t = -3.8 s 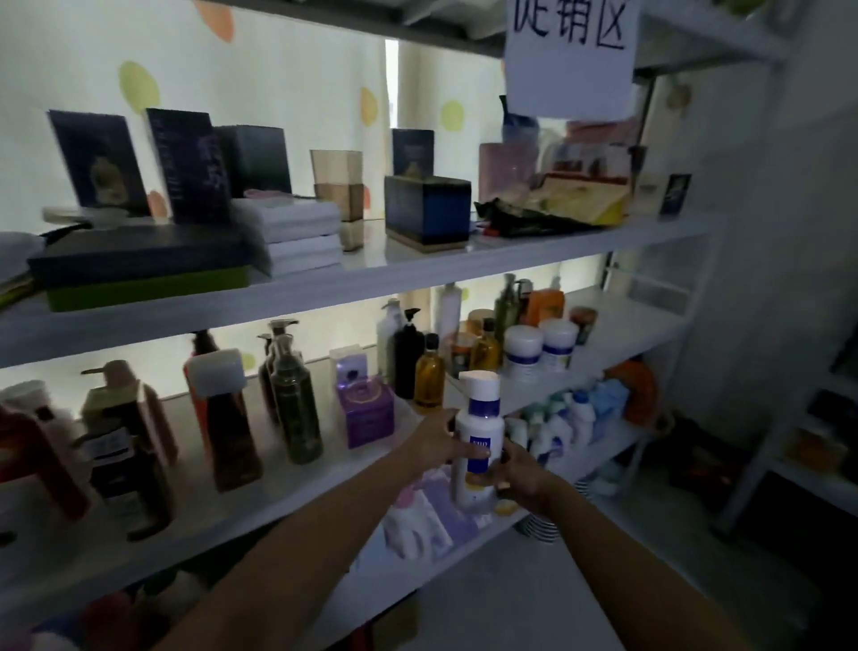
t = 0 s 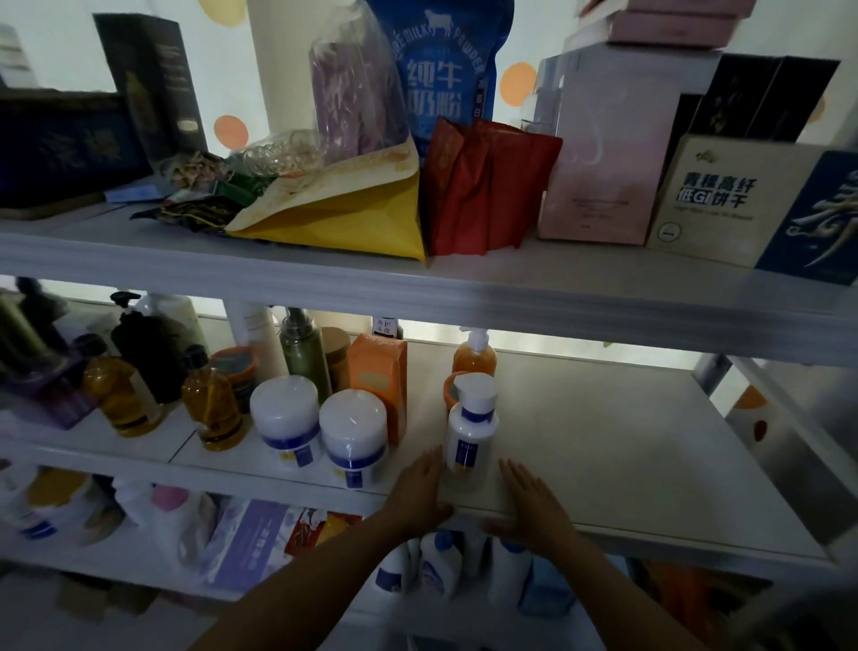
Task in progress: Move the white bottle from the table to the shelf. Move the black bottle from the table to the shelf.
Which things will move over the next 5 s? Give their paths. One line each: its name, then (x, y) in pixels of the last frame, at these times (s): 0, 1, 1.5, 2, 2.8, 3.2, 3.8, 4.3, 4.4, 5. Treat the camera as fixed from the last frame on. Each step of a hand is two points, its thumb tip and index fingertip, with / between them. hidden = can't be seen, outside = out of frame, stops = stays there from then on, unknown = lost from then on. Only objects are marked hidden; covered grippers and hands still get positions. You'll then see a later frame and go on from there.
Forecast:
left hand: (464, 499)/(453, 442) outside outside outside outside outside outside outside outside outside
right hand: (471, 524)/(502, 454) outside outside outside outside outside outside outside outside outside

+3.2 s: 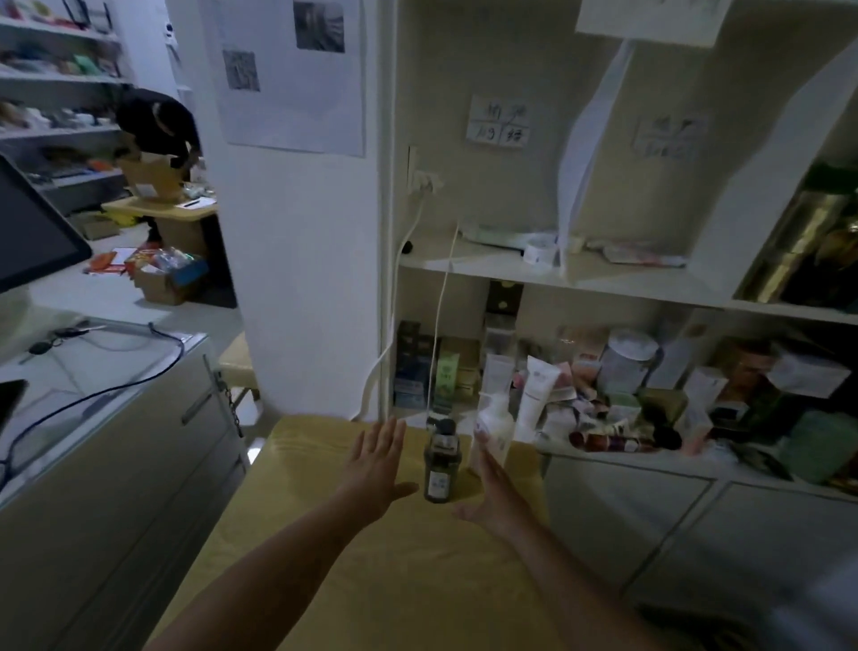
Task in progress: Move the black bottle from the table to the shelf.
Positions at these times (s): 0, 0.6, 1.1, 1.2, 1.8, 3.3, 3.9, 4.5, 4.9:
black pump bottle with white tag: (441, 464) (442, 454) (476, 495) (498, 524) hidden hidden hidden hidden hidden
left hand: (419, 476)/(399, 413) (442, 469)/(436, 445) (476, 493)/(482, 475) (500, 519)/(508, 498) unknown
right hand: (444, 510)/(479, 431) (439, 464)/(442, 454) (469, 517)/(479, 497) (482, 555)/(502, 530) unknown

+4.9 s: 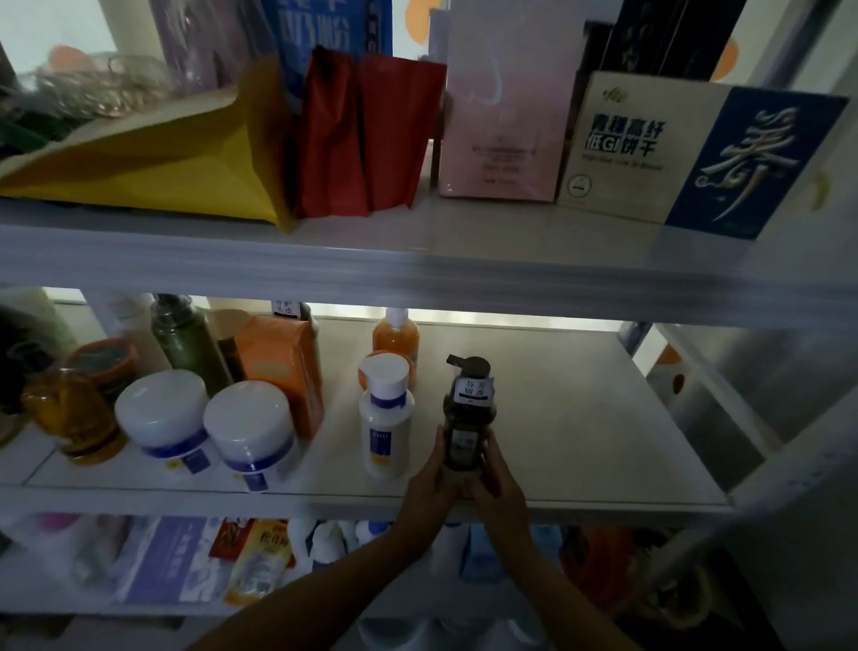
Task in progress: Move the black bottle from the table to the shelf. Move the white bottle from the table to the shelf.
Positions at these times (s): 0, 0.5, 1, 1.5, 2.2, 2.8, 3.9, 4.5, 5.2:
black pump bottle with white tag: (468, 416) (464, 375) (463, 368) (463, 350) stops
left hand: (462, 468)/(450, 433) (462, 404)/(453, 384) (454, 375)/(462, 370) (471, 446)/(464, 419) (367, 578)/(382, 498) outside unknown
right hand: (462, 466)/(488, 433) (462, 419)/(484, 382) (463, 399)/(482, 364) (480, 456)/(500, 408) (364, 603)/(401, 508) outside unknown

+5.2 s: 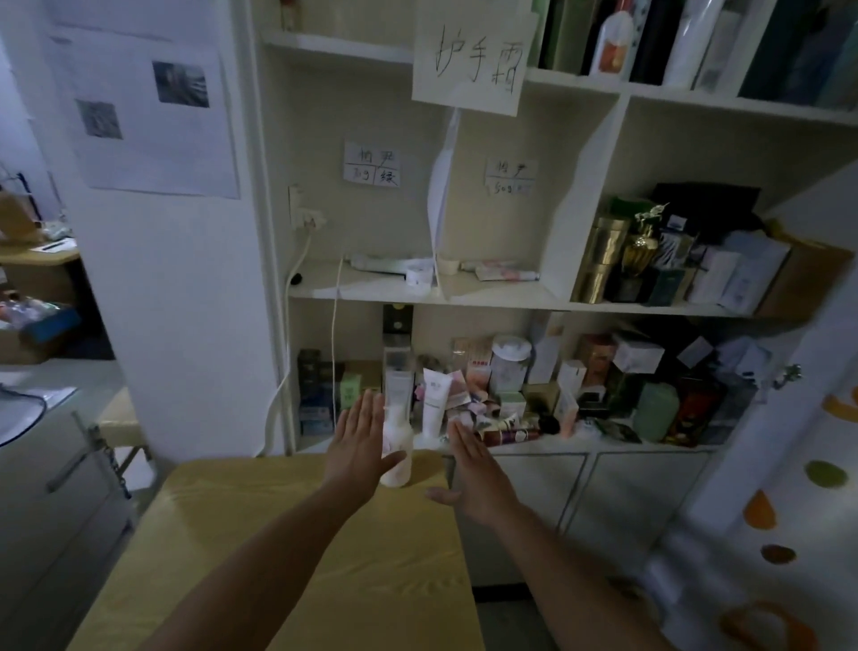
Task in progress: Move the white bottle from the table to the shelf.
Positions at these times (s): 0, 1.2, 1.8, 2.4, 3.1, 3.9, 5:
white pump bottle with pink label: (397, 447) (394, 443) (425, 472) (611, 617) hidden hidden hidden
left hand: (405, 445)/(375, 389) (397, 456)/(389, 427) (430, 476)/(420, 454) (616, 622)/(627, 582) unknown
right hand: (421, 487)/(456, 415) (390, 467)/(408, 436) (415, 490)/(432, 464) (604, 642)/(624, 610) unknown

